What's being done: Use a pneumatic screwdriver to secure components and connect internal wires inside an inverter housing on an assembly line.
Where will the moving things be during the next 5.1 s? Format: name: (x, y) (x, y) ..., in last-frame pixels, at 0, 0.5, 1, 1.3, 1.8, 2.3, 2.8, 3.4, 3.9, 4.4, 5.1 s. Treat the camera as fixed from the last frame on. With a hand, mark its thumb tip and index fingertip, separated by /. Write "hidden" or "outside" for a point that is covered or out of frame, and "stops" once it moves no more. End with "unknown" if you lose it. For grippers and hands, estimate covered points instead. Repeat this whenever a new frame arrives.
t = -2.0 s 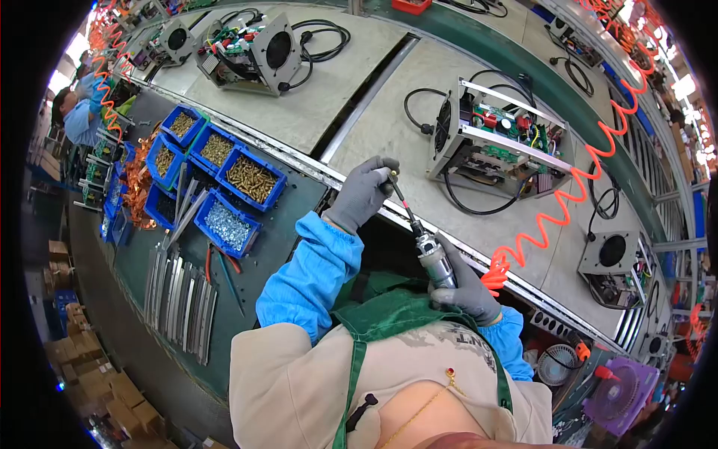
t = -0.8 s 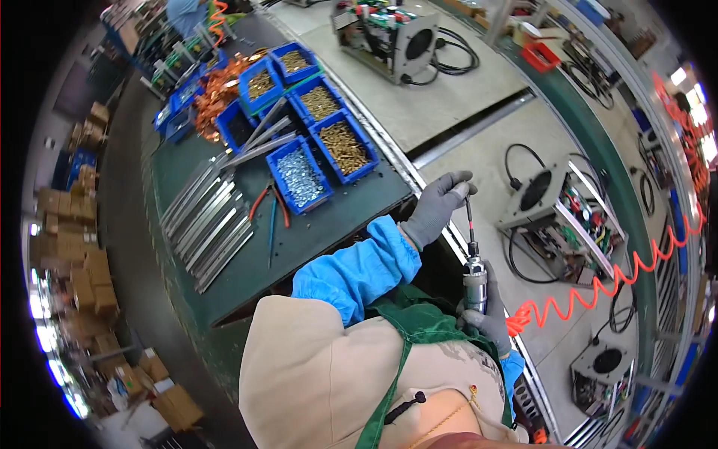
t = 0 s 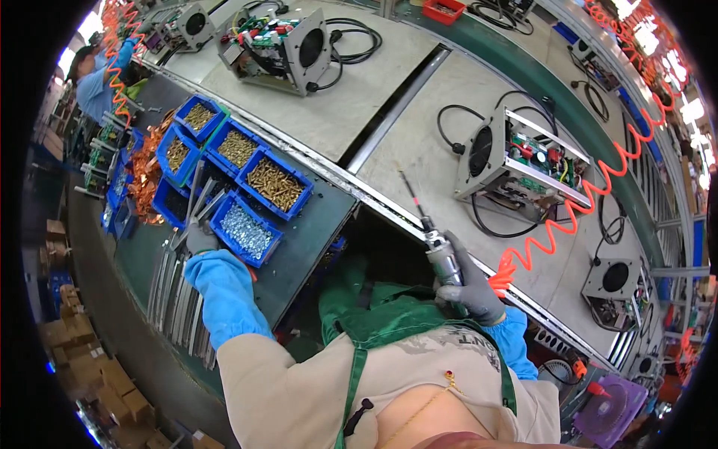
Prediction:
pneumatic screwdriver with orange coiled hose: (444, 263) (463, 274) (480, 283) (494, 294) (511, 283) (504, 275) (499, 275) (499, 275) stops
small brass screw: (399, 168) (435, 181) (459, 183) (482, 201) (522, 184) (524, 182) (520, 180) hidden hidden hidden hidden
left hand: (189, 218)/(198, 214) (254, 226)/(248, 218) (249, 218)/(242, 214) (246, 216)/(239, 213) (321, 153)/(324, 146) (495, 149)/(501, 135) (514, 157)/(526, 154) (509, 174)/(524, 166) (514, 164)/(523, 171) (515, 165)/(521, 169) (511, 173)/(533, 166)
right hand: (443, 297)/(448, 235) (462, 304)/(470, 249) (475, 315)/(484, 258) (488, 326)/(501, 267) (506, 309)/(518, 260) (498, 297)/(512, 253) (492, 299)/(506, 256) (500, 300)/(510, 258) (496, 298)/(510, 260) (489, 299)/(508, 258) (488, 298)/(507, 258)

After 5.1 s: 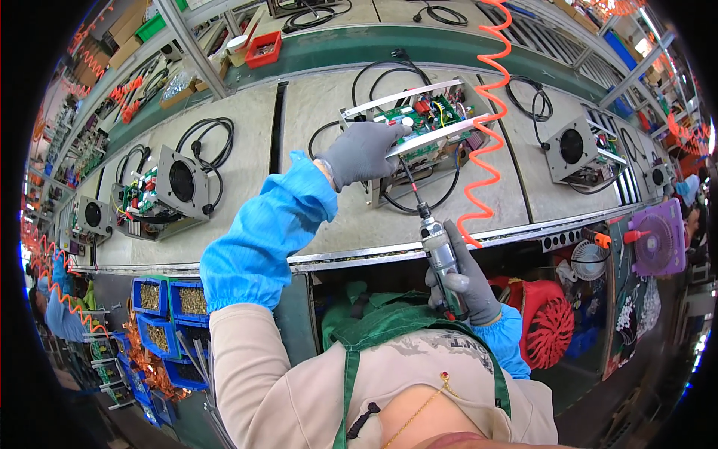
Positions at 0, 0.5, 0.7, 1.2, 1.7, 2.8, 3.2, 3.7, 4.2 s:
pneumatic screwdriver with orange coiled hose: (440, 253) (440, 249) (440, 249) (440, 250) (485, 245) (427, 213) (441, 193) (450, 188) (444, 183)
left hand: (390, 158)/(405, 134) (390, 158)/(405, 140) (391, 159)/(406, 140) (393, 163)/(413, 141) (447, 260)/(442, 240) (219, 349)/(203, 344) (200, 347)/(196, 348) (215, 318)/(215, 319) (293, 298)/(287, 289)
right hand: (447, 282)/(446, 227) (447, 276)/(445, 223) (446, 278)/(445, 224) (441, 279)/(446, 224) (469, 289)/(472, 271) (405, 234)/(398, 211) (418, 208)/(415, 183) (423, 201)/(423, 181) (417, 204)/(416, 179)

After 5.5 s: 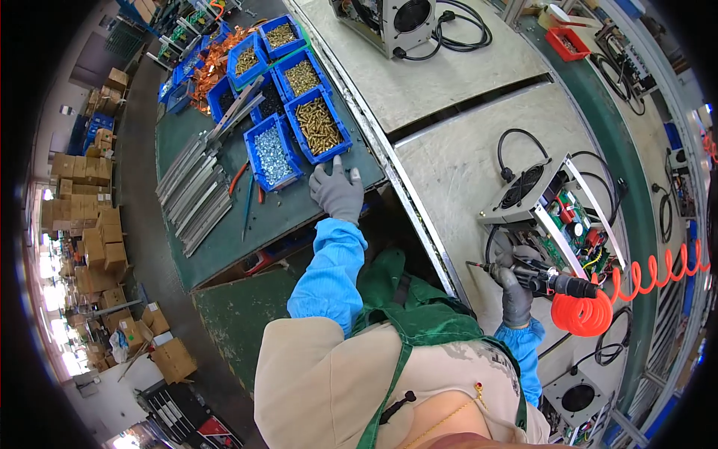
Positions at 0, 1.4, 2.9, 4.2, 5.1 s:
pneumatic screwdriver with orange coiled hose: (538, 278) (536, 239) (450, 156) (600, 305) (622, 369)
left hand: (354, 171)/(335, 159) (340, 178)/(323, 162) (342, 179)/(339, 167) (364, 170)/(360, 161) (528, 242)/(536, 247)
right hand: (501, 273)/(516, 252) (495, 236)/(506, 207) (412, 157)/(425, 129) (587, 320)/(629, 284) (622, 381)/(655, 359)

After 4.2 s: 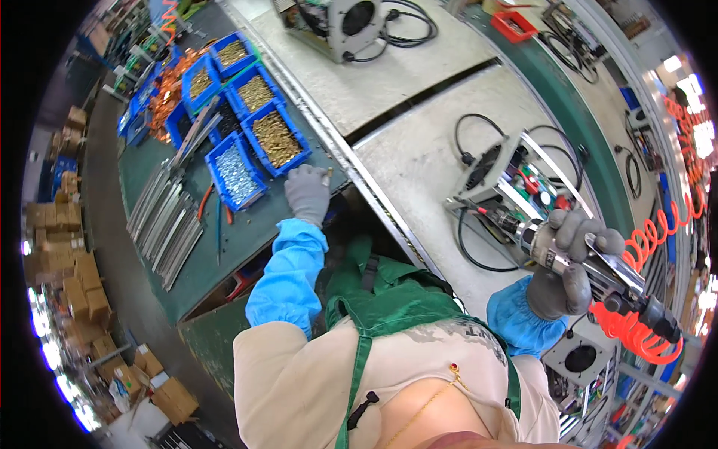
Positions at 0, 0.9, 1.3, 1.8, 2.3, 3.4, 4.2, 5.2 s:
pneumatic screwdriver with orange coiled hose: (578, 260) (616, 317) (615, 312) (615, 308) (641, 282) (657, 315) (658, 230) (631, 123)
left hand: (325, 178)/(320, 170) (496, 218)/(505, 222) (498, 218)/(504, 221) (502, 220)/(503, 221) (499, 215)/(487, 163) (532, 167)/(511, 128) (549, 129)/(544, 170) (545, 128)/(550, 165)
right hand: (568, 277)/(601, 235) (619, 329)/(648, 301) (618, 322)/(646, 297) (622, 315)/(651, 285) (641, 290)/(680, 248) (660, 328)/(688, 313) (654, 233)/(683, 210) (590, 117)/(605, 88)

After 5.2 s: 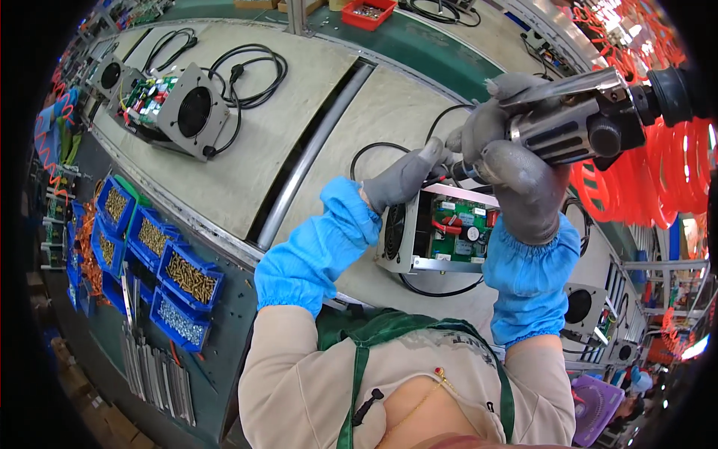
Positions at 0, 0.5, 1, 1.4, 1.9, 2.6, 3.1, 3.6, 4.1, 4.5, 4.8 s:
pneumatic screwdriver with orange coiled hose: (555, 132) (537, 107) (547, 124) (608, 254) (592, 313) (615, 329) (633, 311) (603, 301) (582, 309) (561, 291) (537, 232)
left hand: (436, 139)/(459, 171) (356, 246)/(364, 233) (245, 290)/(239, 284) (249, 279)/(245, 271) (404, 272)/(424, 268) (435, 263)/(397, 230) (427, 252)/(402, 232) (428, 252)/(399, 227) (436, 254)/(404, 227) stops
right hand: (485, 154)/(498, 86) (500, 115)/(482, 62) (525, 115)/(510, 65) (637, 257)/(662, 170) (606, 316)/(636, 249) (628, 339)/(653, 299) (639, 324)/(656, 297) (600, 302)/(630, 253) (536, 307)/(571, 249) (477, 300)/(505, 244) (477, 249)/(470, 200)

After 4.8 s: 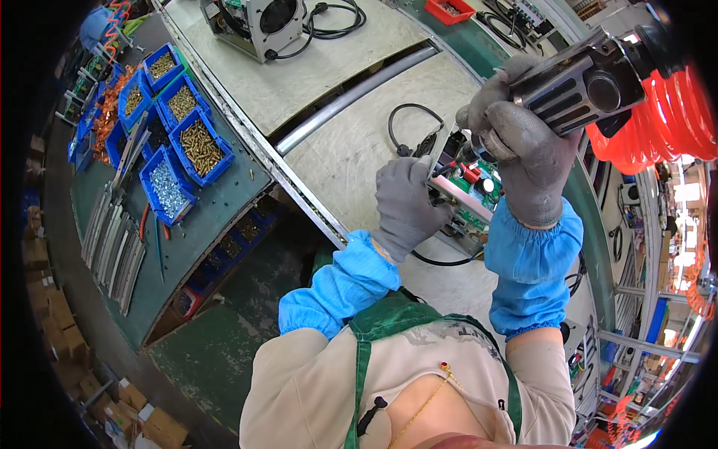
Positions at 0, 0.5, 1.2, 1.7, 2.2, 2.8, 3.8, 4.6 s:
pneumatic screwdriver with orange coiled hose: (555, 99) (568, 131) (627, 234) (628, 317) (625, 323) (626, 316) (634, 291) (631, 263)
left hand: (447, 203)/(429, 160) (436, 218)/(419, 169) (245, 170)/(243, 162) (496, 210)/(496, 212) (515, 234)/(513, 241) (500, 206)/(512, 213) (539, 195)/(541, 190) (536, 207)/(541, 196)
right hand: (508, 98)/(506, 65) (526, 126)/(524, 73) (630, 243)/(659, 156) (636, 327)/(665, 285) (629, 333)/(655, 298) (631, 327)/(649, 301) (638, 286)/(657, 267) (624, 240)/(642, 223)

